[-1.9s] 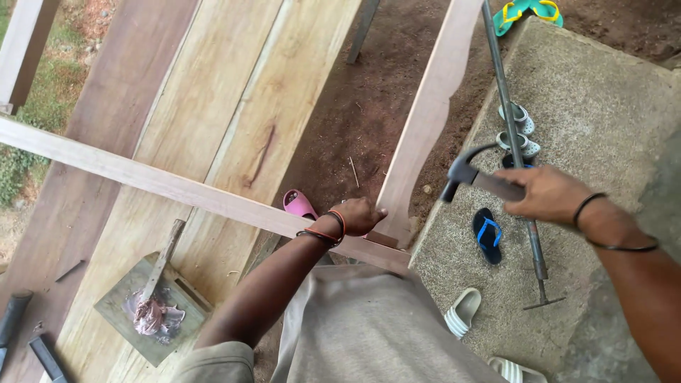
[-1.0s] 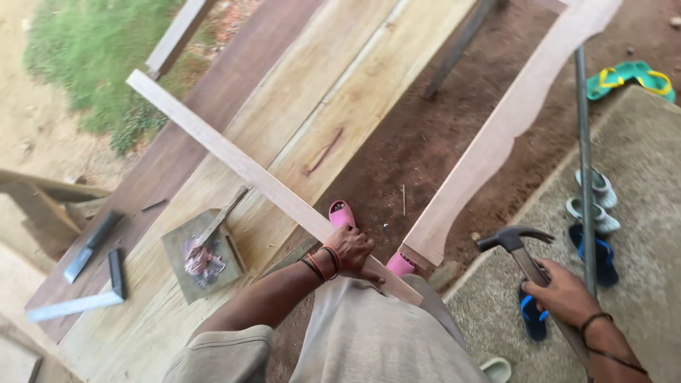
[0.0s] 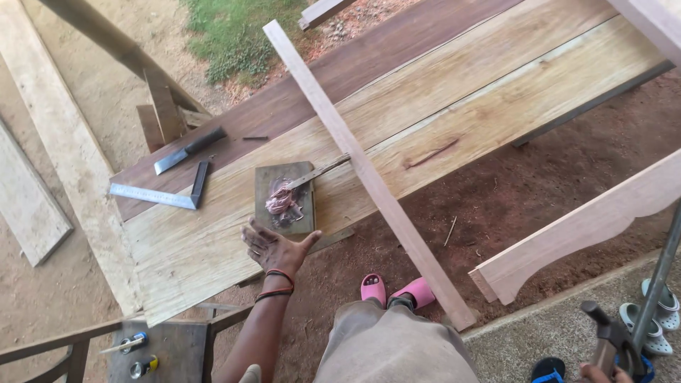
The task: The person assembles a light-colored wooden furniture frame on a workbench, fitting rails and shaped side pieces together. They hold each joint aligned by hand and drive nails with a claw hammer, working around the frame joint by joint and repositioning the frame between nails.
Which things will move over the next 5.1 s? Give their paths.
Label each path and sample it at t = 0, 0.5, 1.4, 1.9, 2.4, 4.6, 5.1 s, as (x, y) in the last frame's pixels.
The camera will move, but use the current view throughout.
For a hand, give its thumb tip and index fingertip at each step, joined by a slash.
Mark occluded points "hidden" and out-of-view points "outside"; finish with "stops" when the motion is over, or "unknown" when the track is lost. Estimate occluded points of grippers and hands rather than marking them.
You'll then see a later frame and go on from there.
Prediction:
claw hammer: (606, 346) (608, 325) (610, 381) outside outside hidden hidden
square putty board with mixing stick: (285, 198) (263, 208) (243, 223) (243, 223) hidden hidden hidden
left hand: (322, 234)/(254, 215) (300, 239)/(230, 232) (534, 276)/(514, 223) (537, 244)/(522, 231) (582, 221)/(562, 208) outside outside
right hand: (579, 349)/(590, 349) (588, 335)/(588, 339) (607, 368)/(601, 378) outside outside unknown

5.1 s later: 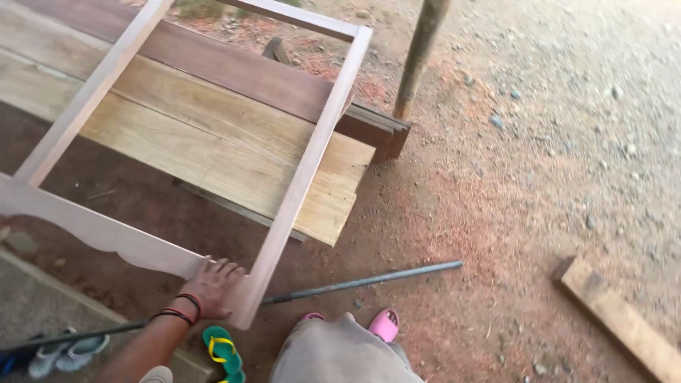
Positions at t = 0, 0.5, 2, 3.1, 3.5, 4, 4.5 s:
claw hammer: hidden (500, 295) (203, 317) (216, 329) (253, 312) (446, 233) (494, 171)
scalloped wooden frame rail: (21, 199) (21, 199) (127, 263) (115, 251) (49, 235) (165, 271) (165, 271)
left hand: (231, 312)/(242, 266) (206, 333)/(164, 335) (189, 278)/(202, 291) (186, 280)/(200, 281) (179, 290)/(174, 302) (312, 215)/(280, 201) (337, 177)/(303, 164)

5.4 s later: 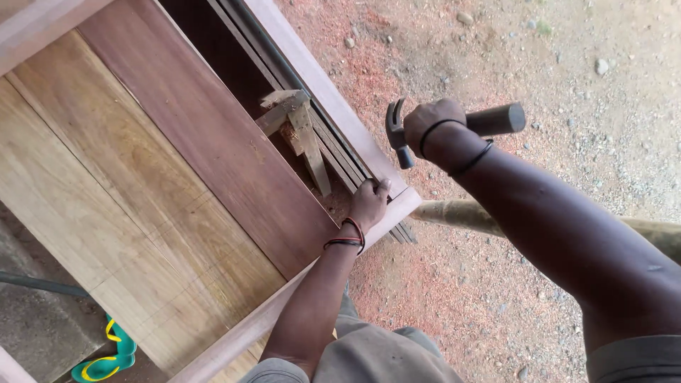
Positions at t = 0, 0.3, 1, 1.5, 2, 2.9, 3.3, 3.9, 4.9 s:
claw hammer: (420, 129) (416, 133) (412, 124) (412, 141) (412, 131) (414, 130) (417, 130) (439, 88) outside
straight pale wooden post: (271, 312) (271, 312) (271, 312) (271, 312) (271, 312) (271, 312) (271, 312) (264, 312) (310, 352)
left hand: (387, 178)/(385, 194) (388, 179)/(381, 189) (390, 177)/(381, 189) (387, 176)/(379, 186) (387, 174)/(377, 185) (383, 174)/(372, 184) (381, 172)/(375, 182) (289, 313)/(273, 304) outside
right hand: (418, 140)/(421, 137) (422, 149)/(420, 145) (415, 145)/(415, 141) (412, 151)/(414, 146) (406, 151)/(404, 132) (408, 149)/(414, 144) (411, 141)/(414, 138) (443, 116)/(465, 99) outside

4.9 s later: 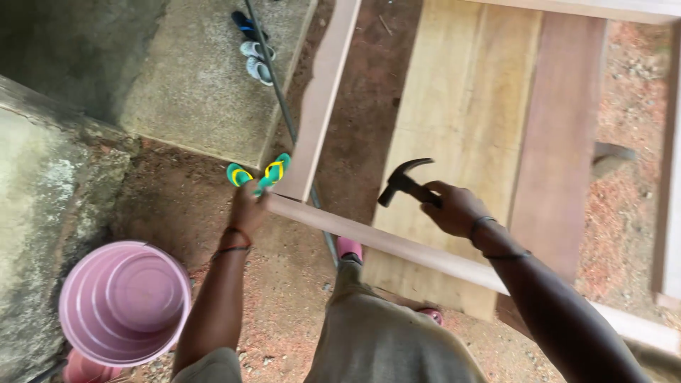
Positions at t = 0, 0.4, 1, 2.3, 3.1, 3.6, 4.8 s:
claw hammer: (418, 191) (334, 199) (328, 201) (337, 199) (445, 261) (450, 264) (452, 242)
straight pale wooden post: (468, 271) (468, 271) (468, 271) (468, 271) (452, 277) (459, 271) (455, 241)
scalloped wooden frame rail: (340, 32) (318, 47) (307, 50) (301, 45) (321, 28) outside outside
left hand: (270, 188)/(261, 182) (289, 192)/(285, 200) (284, 193)/(280, 198) (279, 187)/(277, 191) (286, 197)/(277, 185) (281, 194)/(271, 186) (289, 216)/(257, 209)
right hand: (424, 206)/(425, 191) (335, 199)/(341, 201) (331, 207)/(331, 204) (340, 209)/(341, 201) (429, 283)/(446, 255) (451, 277)/(457, 258) (453, 245)/(461, 235)

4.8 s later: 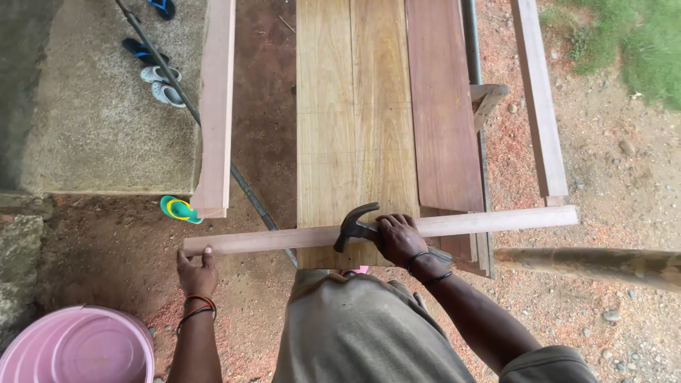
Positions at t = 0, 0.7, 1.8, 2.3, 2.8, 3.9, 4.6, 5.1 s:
claw hammer: (370, 233) (380, 237) (180, 263) (113, 234) (102, 149) outside outside outside
left hand: (211, 248)/(175, 249) (210, 273)/(179, 283) unknown
right hand: (371, 236)/(378, 224) (379, 248)/(390, 236) (167, 280)/(184, 278) (103, 253)/(116, 242) (84, 158)/(101, 159) outside/(18, 4) outside outside

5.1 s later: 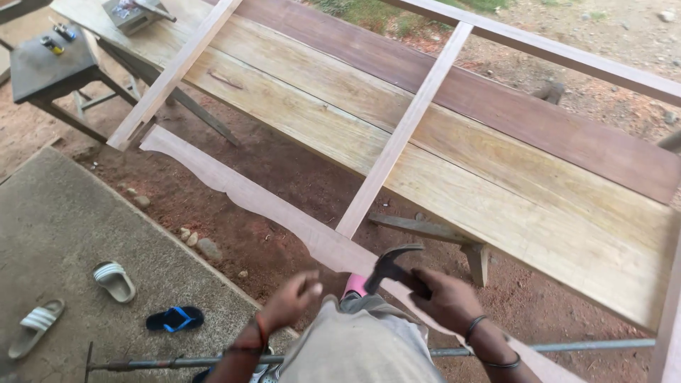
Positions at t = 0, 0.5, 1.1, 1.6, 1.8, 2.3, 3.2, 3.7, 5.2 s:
claw hammer: (408, 279) (422, 243) (386, 215) (374, 210) (376, 208) (380, 202) (375, 216) (382, 206) (378, 222)
left hand: (319, 292)/(316, 277) (337, 215)/(326, 206) (331, 212)/(320, 213) (332, 211)/(322, 211) stops
right hand: (409, 299)/(413, 283) (423, 257)/(428, 240) (388, 228)/(389, 222) (380, 219)/(377, 210) (382, 220)/(377, 212) (383, 214)/(382, 211) (379, 223)/(375, 217) (383, 218)/(381, 212) (379, 230)/(375, 218)

